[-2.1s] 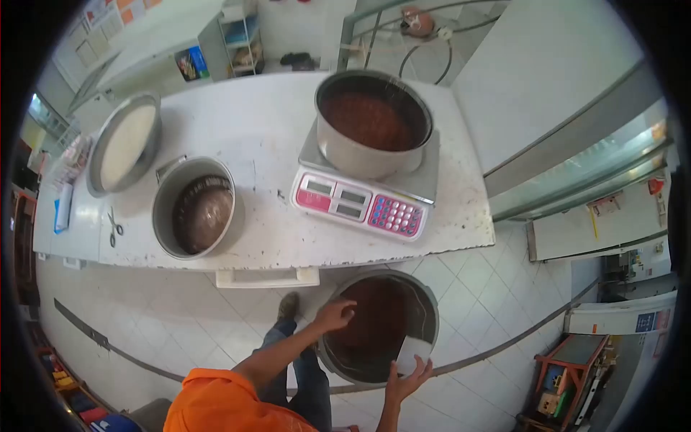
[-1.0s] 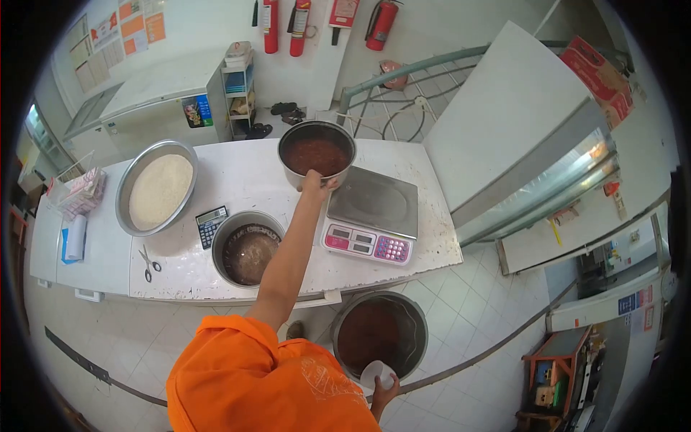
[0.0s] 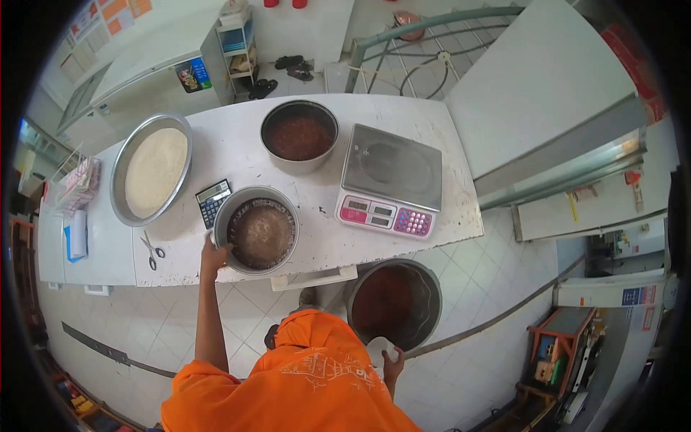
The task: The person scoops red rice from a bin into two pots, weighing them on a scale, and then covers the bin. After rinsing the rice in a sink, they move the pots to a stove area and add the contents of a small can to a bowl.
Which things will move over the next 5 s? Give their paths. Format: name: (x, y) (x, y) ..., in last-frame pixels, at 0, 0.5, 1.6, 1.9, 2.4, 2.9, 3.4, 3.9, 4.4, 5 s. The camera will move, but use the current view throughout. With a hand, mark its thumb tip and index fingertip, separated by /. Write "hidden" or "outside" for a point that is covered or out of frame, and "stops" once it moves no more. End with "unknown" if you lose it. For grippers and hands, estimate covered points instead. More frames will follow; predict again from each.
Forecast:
light gray metal pot: (257, 230) (311, 195) (393, 157) stops
translucent plastic scoop cup: (381, 351) (386, 356) (379, 382) (380, 385) (381, 390) (397, 324) (397, 302) (375, 306) (403, 302) (492, 230)
left hand: (231, 247)/(218, 238) (262, 222)/(264, 216) (422, 237)/(416, 239) (428, 228)/(419, 229) (419, 238)/(413, 238) (386, 266)/(392, 252) (375, 264)/(380, 247) (377, 263)/(381, 248) (383, 262)/(389, 251) (388, 262)/(391, 250)
right hand: (384, 351)/(396, 348) (389, 357)/(402, 354) (384, 384)/(394, 385) (369, 396)/(381, 398) (387, 393)/(395, 395) (391, 325)/(405, 326) (390, 306)/(396, 297) (384, 307)/(380, 302) (411, 308)/(407, 302) (503, 249)/(498, 235)

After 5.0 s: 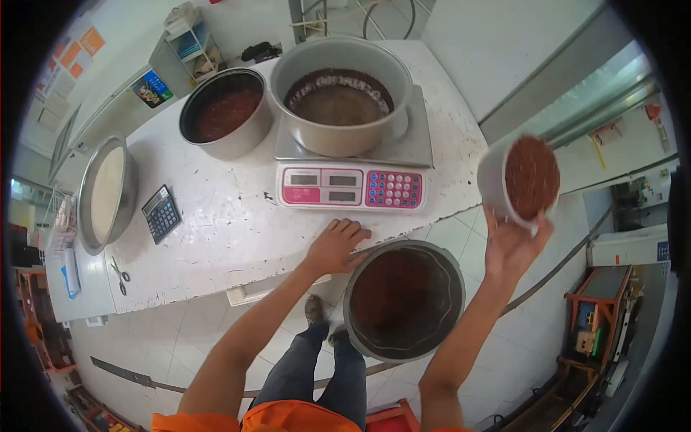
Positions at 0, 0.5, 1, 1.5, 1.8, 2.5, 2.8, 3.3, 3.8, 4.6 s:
translucent plastic scoop cup: (519, 180) (377, 52) (374, 36) (432, 291) (414, 282) (398, 303) (450, 294) (429, 46) outside (445, 273)
right hand: (543, 212)/(530, 188) (379, 69)/(406, 33) (375, 85)/(392, 48) (421, 295)/(445, 300) (403, 288)/(421, 285) (410, 306)/(405, 298) (469, 302)/(463, 290) (459, 58)/(471, 34) (368, 39)/outside (444, 280)/(463, 285)

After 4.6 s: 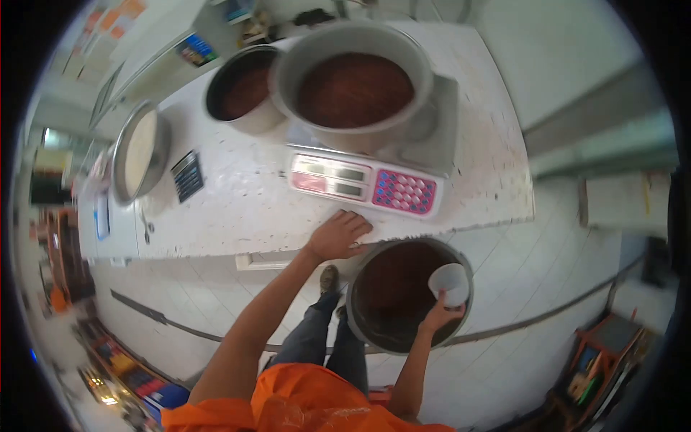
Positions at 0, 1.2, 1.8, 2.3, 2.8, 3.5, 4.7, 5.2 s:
translucent plastic scoop cup: (449, 284) (431, 310) (489, 94) (530, 67) (551, 76) (502, 348) (404, 272) (404, 272)
large gray rice bin: (409, 295) (409, 295) (409, 295) (409, 295) (409, 295) (409, 295) (415, 329) (385, 369)
left hand: (367, 247)/(369, 228) (367, 247)/(368, 231) (358, 251)/(364, 230) (355, 249)/(358, 229) (352, 247)/(356, 230) (357, 251)/(361, 231) (261, 300)/(266, 297) (239, 291)/(242, 286)
right hand: (445, 291)/(464, 301) (446, 317)/(445, 309) (433, 58)/(502, 20) outside/(489, 10) outside/(506, 7) (455, 382)/(502, 386) (369, 333)/(368, 339) (363, 342)/(362, 341)

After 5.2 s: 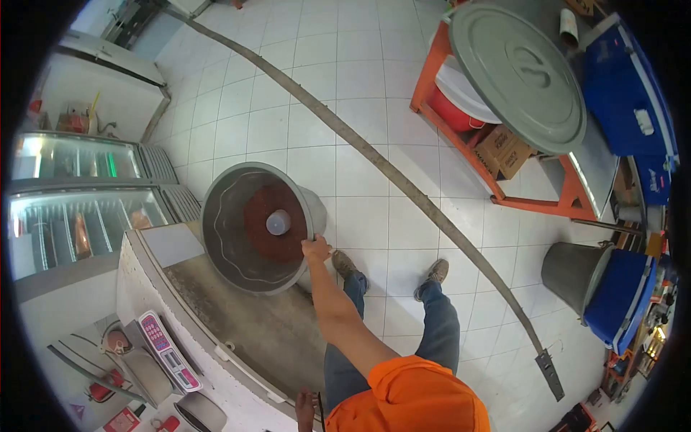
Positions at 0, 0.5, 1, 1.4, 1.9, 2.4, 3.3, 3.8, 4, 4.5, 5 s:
large gray rice bin: (262, 228) (379, 254) (492, 275) (492, 275) hidden hidden (533, 266) hidden hidden hidden hidden
round gray bin lid: (518, 78) (518, 78) (518, 78) (522, 77) (473, 247) (450, 258) (470, 274) (534, 280) (561, 271) (579, 243) (592, 217)
left hand: (309, 393)/(310, 389) (371, 405)/(371, 399) (375, 396)/(374, 386) (319, 366)/(320, 363) (309, 336)/(310, 333) (385, 249)/(383, 237) (425, 248)/(404, 243) (513, 254)/(499, 248) (563, 245)/(560, 233) (583, 208)/(582, 194) (595, 180)/(592, 166)
right hand: (304, 241)/(317, 234) (393, 261)/(400, 255) (517, 214)/(516, 212) (549, 136)/(542, 134) (467, 325)/(466, 315) (440, 322)/(435, 323) (499, 325)/(498, 327) (542, 326)/(542, 326) (555, 318)/(554, 318) (574, 289)/(573, 290) (588, 262)/(587, 261)

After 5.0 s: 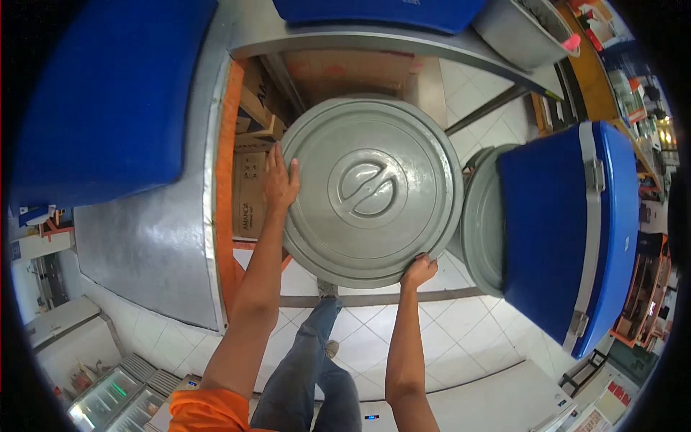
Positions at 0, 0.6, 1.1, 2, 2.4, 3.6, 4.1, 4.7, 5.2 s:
metal pot with black interior: hidden outside outside outside outside outside outside outside (100, 398)
light gray metal pot: hidden outside outside outside outside outside outside (123, 378) (90, 337)
left hand: (294, 160)/(277, 145) (288, 384)/(284, 373) outside outside outside outside outside outside (103, 406)/(105, 401)
right hand: (423, 257)/(422, 255) (392, 352)/(390, 348) (374, 402)/(373, 392) outside outside outside outside (127, 387)/(131, 378) (92, 342)/(96, 337)

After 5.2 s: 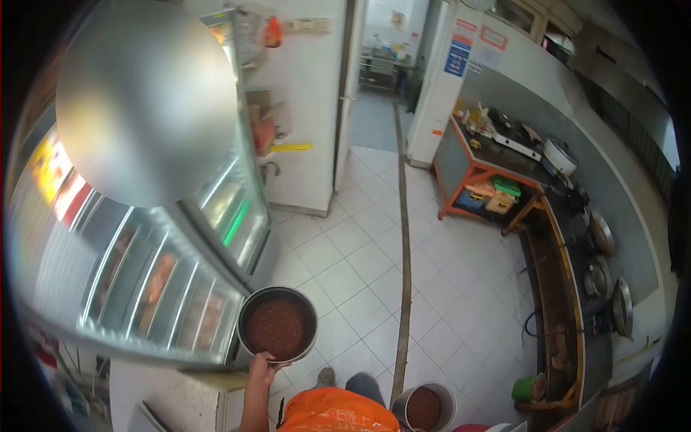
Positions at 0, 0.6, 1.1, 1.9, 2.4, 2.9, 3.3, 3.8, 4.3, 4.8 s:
metal pot with black interior: (276, 325) (356, 204) (368, 145) (380, 91) (370, 74) (356, 71) (348, 67) (338, 55) (337, 47) (341, 46)
light gray metal pot: (425, 408) (445, 290) (443, 197) (422, 127) (410, 100) (396, 84) (381, 69) (362, 51) (353, 46) (354, 46)
left hand: (270, 358)/(273, 348) (350, 219)/(347, 220) (363, 149)/(363, 153) (378, 91)/(377, 94) (370, 75)/(368, 78) (359, 71)/(357, 74) (350, 67)/(350, 68) (341, 55)/(340, 57) (339, 47)/(339, 49) (341, 46)/(340, 48)
right hand: (419, 413)/(417, 409) (438, 305)/(433, 308) (437, 206)/(438, 208) (421, 131)/(419, 134) (412, 102)/(411, 104) (396, 85)/(395, 87) (383, 70)/(383, 73) (365, 52)/(364, 55) (355, 47)/(354, 50) (356, 47)/(356, 49)

